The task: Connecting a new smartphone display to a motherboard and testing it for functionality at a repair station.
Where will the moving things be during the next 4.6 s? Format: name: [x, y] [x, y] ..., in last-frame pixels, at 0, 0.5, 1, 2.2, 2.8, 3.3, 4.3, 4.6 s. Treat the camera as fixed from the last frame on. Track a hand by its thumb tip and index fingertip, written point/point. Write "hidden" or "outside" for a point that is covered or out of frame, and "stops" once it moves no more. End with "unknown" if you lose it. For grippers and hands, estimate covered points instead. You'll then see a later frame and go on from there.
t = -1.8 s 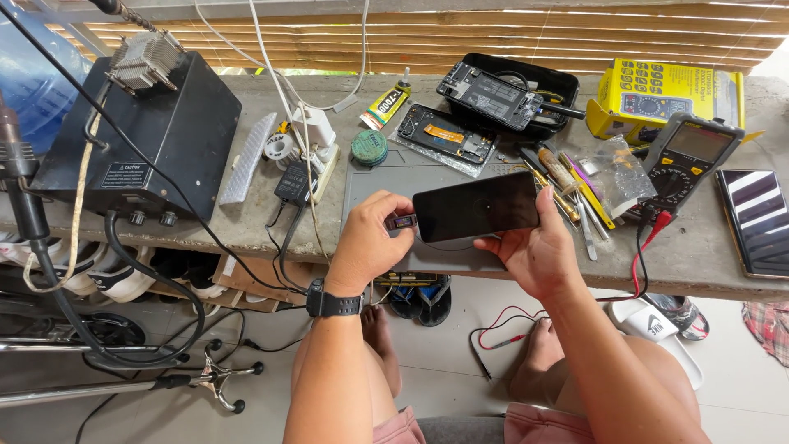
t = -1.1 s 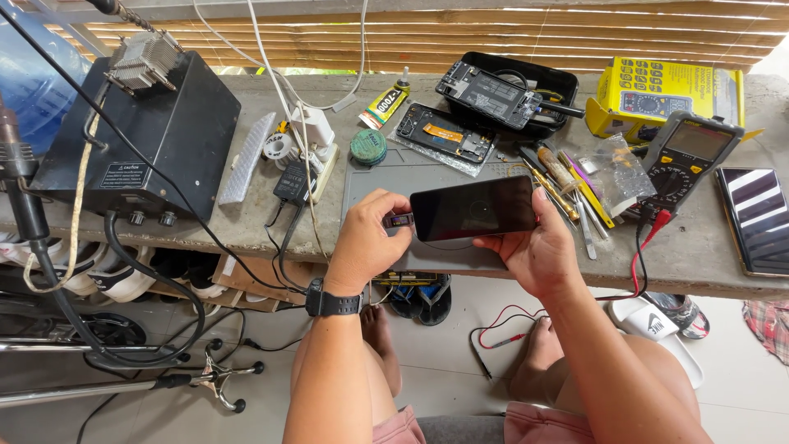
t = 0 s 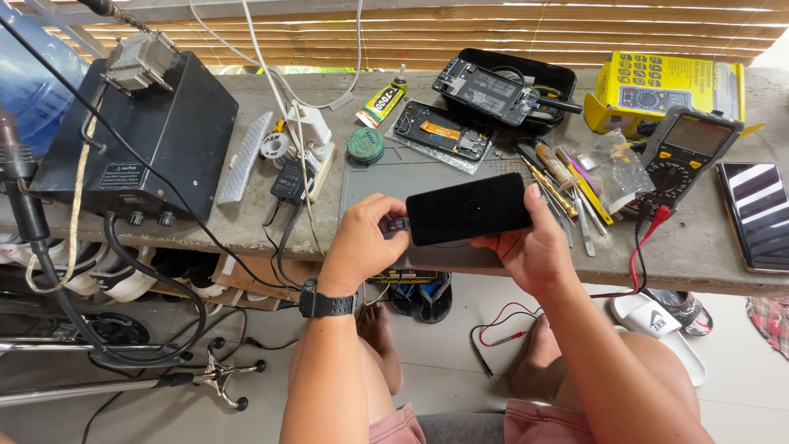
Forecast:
black smartphone with open back: [469, 208] [459, 226] [462, 253] [458, 239] stops
USB charging plug with cable: [396, 226] [397, 263] [429, 314] [450, 300] stops
left hand: [407, 235]/[410, 218] [425, 259]/[405, 207] [445, 244]/[453, 226] [445, 241]/[448, 219] [445, 244]/[450, 222] [446, 247]/[452, 228] [438, 241]/[452, 222] [438, 242]/[453, 224]
right hand: [537, 190]/[493, 195] [518, 186]/[481, 205] [501, 186]/[475, 240] [486, 242]/[469, 230] [489, 257]/[472, 247] [488, 253]/[470, 243] [486, 247]/[469, 238] [486, 246]/[469, 237]

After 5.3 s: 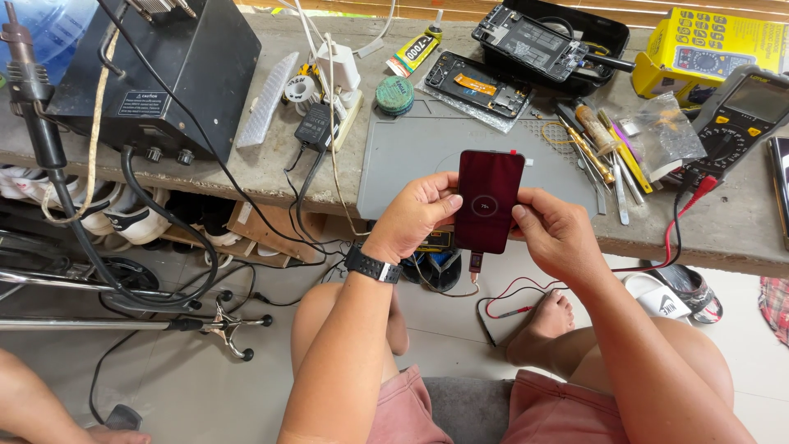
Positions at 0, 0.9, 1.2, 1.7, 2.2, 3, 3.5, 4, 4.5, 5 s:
black smartphone with open back: [487, 202] [486, 201] [486, 202] [487, 202] [484, 202] [485, 202] [483, 204] [484, 204] [501, 194] [477, 201]
USB charging plug with cable: [476, 263] [476, 263] [476, 263] [476, 263] [476, 263] [476, 262] [478, 261] [479, 263] [477, 273] [474, 284]
left hand: [466, 199]/[481, 180] [464, 197]/[478, 178] [464, 196]/[478, 179] [463, 196]/[477, 178] [464, 198]/[476, 178] [464, 199]/[476, 181] [465, 198]/[479, 179] [463, 199]/[478, 180] [513, 247]/[481, 157] [479, 247]/[485, 174]
right hand: [517, 206]/[500, 197] [517, 206]/[500, 197] [517, 206]/[500, 197] [517, 205]/[500, 196] [516, 206]/[499, 196] [514, 207]/[498, 198] [511, 209]/[496, 198] [519, 208]/[504, 197] [532, 205]/[518, 191] [503, 217]/[487, 209]

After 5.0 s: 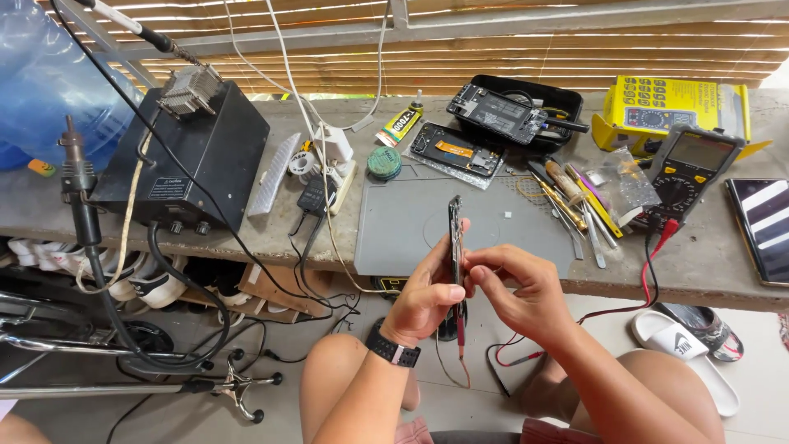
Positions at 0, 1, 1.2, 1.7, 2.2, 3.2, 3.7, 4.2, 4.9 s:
black smartphone with open back: [456, 250] [446, 262] [450, 256] [465, 254] [470, 255] [453, 255] [433, 251] [449, 263] [461, 274]
USB charging plug with cable: [460, 328] [459, 333] [465, 328] [481, 329] [482, 329] [449, 333] [446, 344] [443, 355] [459, 359]
metal tweezers: [593, 239] [593, 239] [601, 232] [621, 216] [600, 237] [551, 230] [528, 214] [505, 247] [523, 264]
left hand: [462, 293]/[465, 225] [433, 272]/[467, 229] [435, 268]/[469, 223] [455, 268]/[488, 224] [459, 267]/[493, 221] [458, 273]/[448, 223] [467, 286]/[398, 229] [452, 296]/[457, 242] [464, 298]/[477, 246]
right hand: [479, 264]/[463, 258] [504, 235]/[499, 231] [576, 209]/[567, 201] [595, 235]/[594, 234] [608, 257]/[607, 242] [545, 238]/[532, 214] [515, 227]/[514, 207] [489, 258]/[502, 243] [487, 265]/[499, 256]

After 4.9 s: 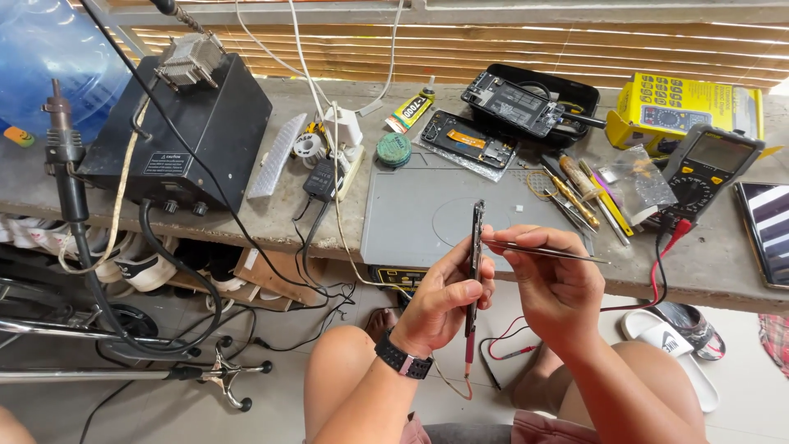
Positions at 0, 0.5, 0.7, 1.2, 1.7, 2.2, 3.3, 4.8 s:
black smartphone with open back: [475, 263] [481, 261] [482, 261] [489, 257] [500, 257] [530, 256] [530, 256] [520, 255]
USB charging plug with cable: [470, 348] [474, 346] [476, 345] [479, 342] [487, 340] [507, 332] [505, 332] [497, 332]
metal tweezers: [546, 253] [552, 252] [555, 252] [565, 252] [583, 255] [632, 262] [638, 264] [623, 263]
left hand: [479, 286]/[491, 235] [486, 286]/[496, 234] [489, 287]/[499, 234] [500, 285]/[491, 227] [515, 285]/[500, 224] [550, 285]/[545, 220] [552, 285]/[548, 220] [542, 284]/[535, 218]
right hand: [506, 253]/[520, 244] [515, 252]/[527, 245] [515, 253]/[527, 245] [524, 251]/[536, 244] [539, 252]/[552, 245] [592, 255]/[604, 253] [595, 254]/[610, 255] [581, 256]/[595, 254]

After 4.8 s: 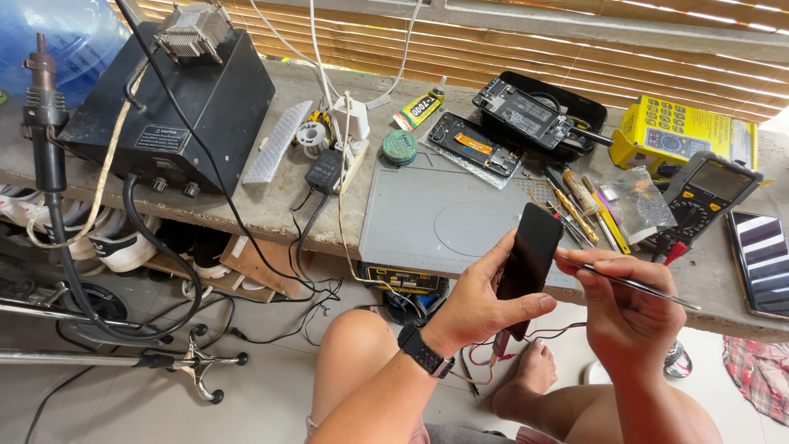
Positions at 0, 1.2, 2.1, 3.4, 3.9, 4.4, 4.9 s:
black smartphone with open back: [528, 268] [522, 268] [515, 266] [516, 264] [503, 250] [520, 272] [490, 258]
USB charging plug with cable: [499, 344] [496, 343] [489, 341] [487, 338] [494, 335] [500, 332] [506, 330]
metal tweezers: [632, 284] [625, 284] [616, 282] [620, 288] [567, 229] [527, 231] [528, 231]
left hand: [550, 299]/[544, 231] [546, 299]/[539, 233] [538, 297]/[532, 230] [536, 297]/[522, 225] [535, 289]/[482, 223] [549, 310]/[503, 237] [495, 253]/[487, 232]
right hand: [589, 273]/[604, 273] [581, 274]/[597, 273] [572, 272]/[587, 271] [571, 277]/[588, 272] [565, 260]/[555, 249] [553, 257]/[550, 237] [520, 270]/[504, 256]

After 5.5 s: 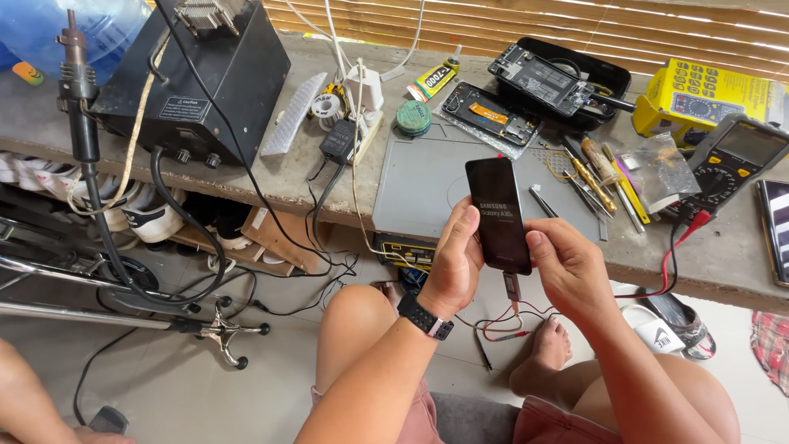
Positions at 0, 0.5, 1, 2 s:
left hand: [473, 209]/[490, 193] [446, 215]/[473, 202] [441, 213]/[474, 200] [450, 211]/[481, 195]

